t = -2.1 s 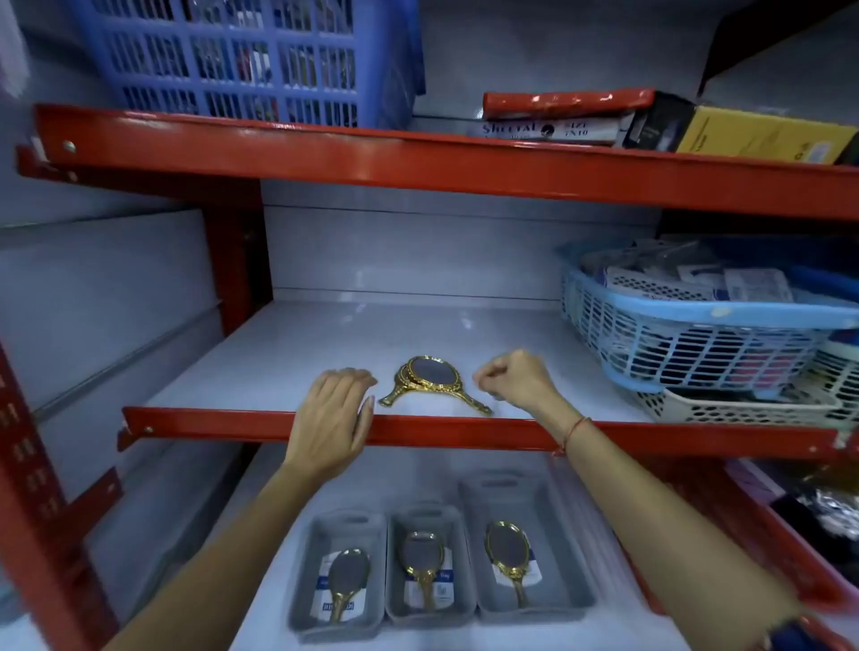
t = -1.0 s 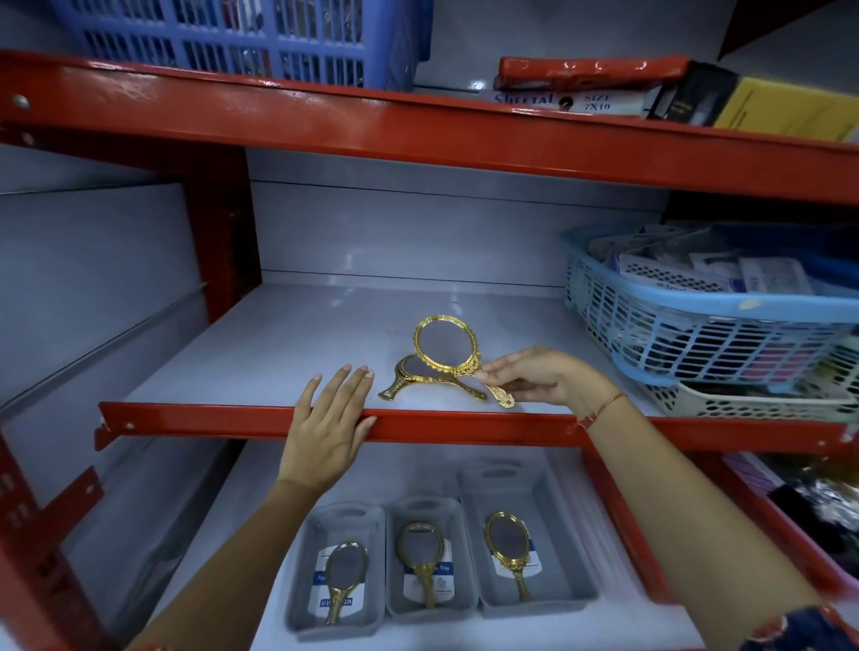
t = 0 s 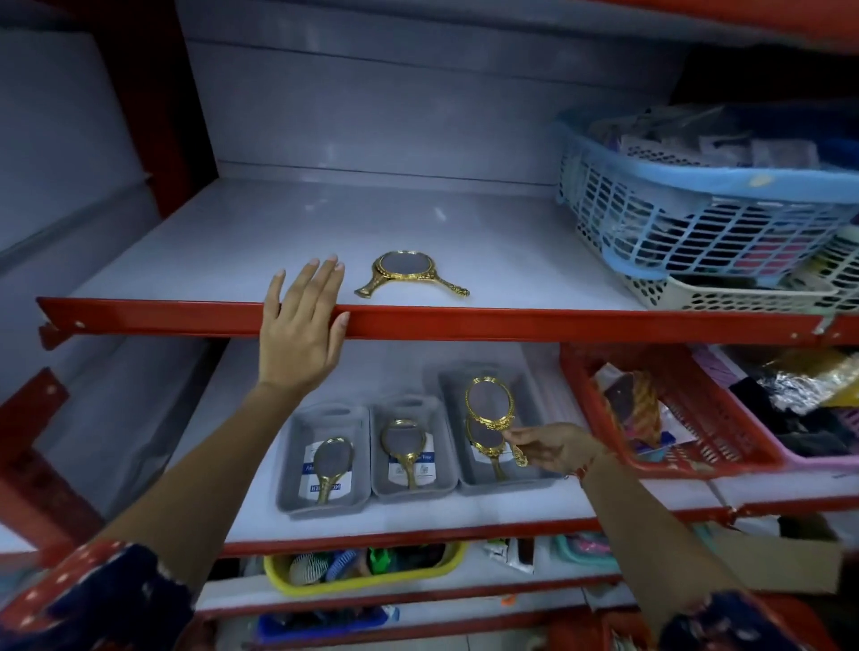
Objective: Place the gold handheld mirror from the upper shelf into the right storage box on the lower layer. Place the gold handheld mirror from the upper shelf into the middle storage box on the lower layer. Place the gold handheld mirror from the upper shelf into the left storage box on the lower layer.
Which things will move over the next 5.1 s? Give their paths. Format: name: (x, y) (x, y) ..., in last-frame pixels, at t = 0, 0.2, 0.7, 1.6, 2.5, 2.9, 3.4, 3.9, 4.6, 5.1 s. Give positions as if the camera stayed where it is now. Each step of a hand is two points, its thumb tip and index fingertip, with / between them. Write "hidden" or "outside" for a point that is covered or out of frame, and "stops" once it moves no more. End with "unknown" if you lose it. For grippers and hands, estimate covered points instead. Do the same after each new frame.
ornate oval gold hand mirror: (494, 413) (493, 420) (486, 433) stops
round gold hand mirror: (416, 270) (416, 270) (416, 270) (416, 270) (428, 254) (452, 344) (412, 420) (405, 449) stops
left hand: (341, 303)/(333, 263) (342, 304)/(335, 260) (343, 308)/(334, 261) (342, 310)/(333, 273) (349, 313)/(333, 267) (342, 312)/(333, 271) (341, 309)/(335, 264) (342, 312)/(337, 265) (327, 310)/(321, 271) (309, 309)/(299, 271)
right hand: (508, 443)/(507, 440) (501, 445)/(502, 444) (486, 464)/(502, 466) (445, 281)/(447, 277) (451, 280)/(445, 270) (476, 394)/(466, 375) (422, 445)/(421, 438) (406, 470)/(418, 467) (401, 310)/(397, 307) (376, 283)/(388, 280)

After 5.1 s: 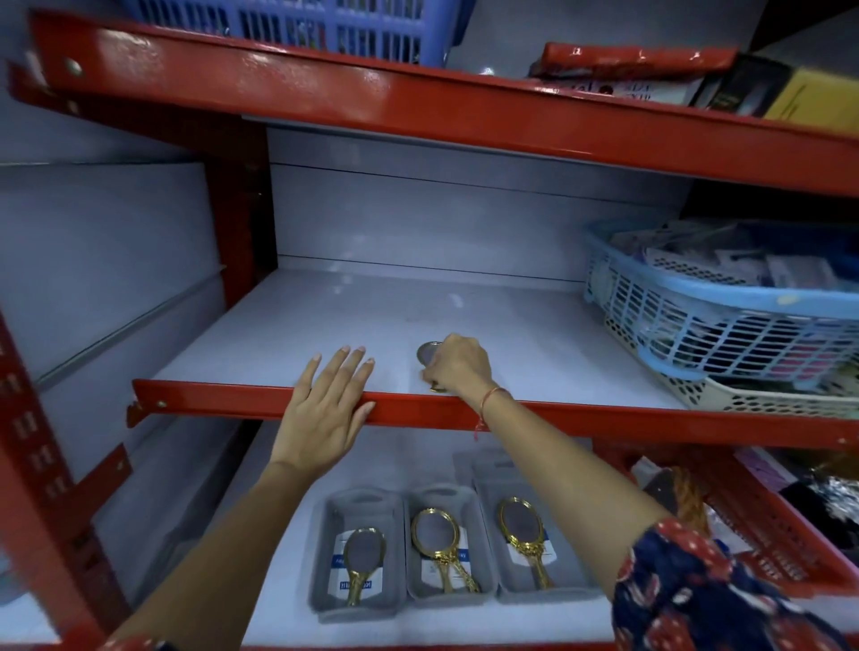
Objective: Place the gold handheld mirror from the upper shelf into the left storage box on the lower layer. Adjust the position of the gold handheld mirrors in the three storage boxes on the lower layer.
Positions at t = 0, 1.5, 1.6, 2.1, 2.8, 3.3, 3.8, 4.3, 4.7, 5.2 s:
small gold hand mirror: (429, 356) (402, 501) (395, 511) (361, 552) (362, 552) (362, 557) (367, 559) (360, 562) stops
left hand: (367, 397)/(359, 361) (366, 406)/(364, 361) (363, 410)/(362, 365) (360, 415)/(358, 372) (350, 509)/(342, 541) (346, 515)/(357, 553) (353, 508)/(364, 539) (426, 517)/(444, 551) (427, 516)/(444, 553) (432, 511)/(437, 541)
right hand: (427, 373)/(437, 370) (406, 550)/(406, 534) (393, 552)/(396, 541) (349, 576)/(357, 564) (374, 560)/(370, 572) (368, 570)/(366, 578) (395, 544)/(393, 555) (447, 545)/(448, 555) (445, 542)/(448, 547) (444, 544)/(444, 555)

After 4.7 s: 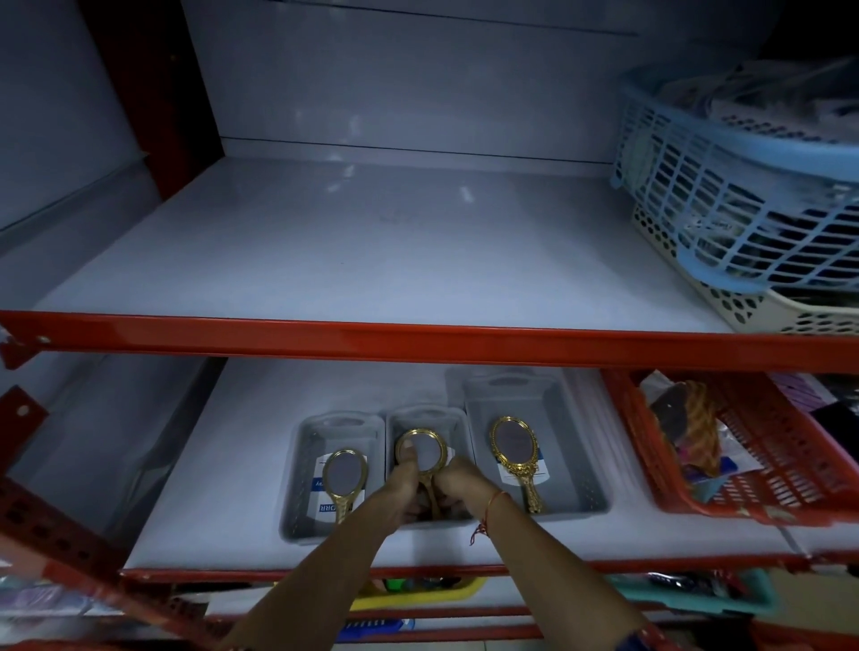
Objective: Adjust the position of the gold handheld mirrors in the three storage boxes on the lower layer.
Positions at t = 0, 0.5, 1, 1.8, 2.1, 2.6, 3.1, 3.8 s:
large gray storage box: (532, 446) (532, 446) (532, 446) (532, 446) (532, 446) (542, 468) (547, 489) (547, 503)
small gray storage box: (432, 464) (432, 464) (432, 464) (432, 464) (432, 464) (433, 484) (434, 497) (435, 504)
small gray storage box: (334, 477) (334, 477) (334, 477) (334, 477) (334, 477) (334, 477) (334, 477) (334, 497)
left hand: (408, 442)/(429, 476) (413, 438)/(421, 464) (437, 428)/(453, 444) (513, 442)/(521, 469) (493, 465)/(501, 470) (442, 549)/(468, 518) (444, 562)/(464, 532) (355, 579)/(372, 538)
right hand: (427, 469)/(429, 477) (426, 471)/(424, 484) (480, 449)/(473, 454) (532, 485)/(534, 493) (524, 480)/(515, 486) (516, 536)/(508, 536) (511, 554)/(509, 556) (428, 576)/(422, 551)

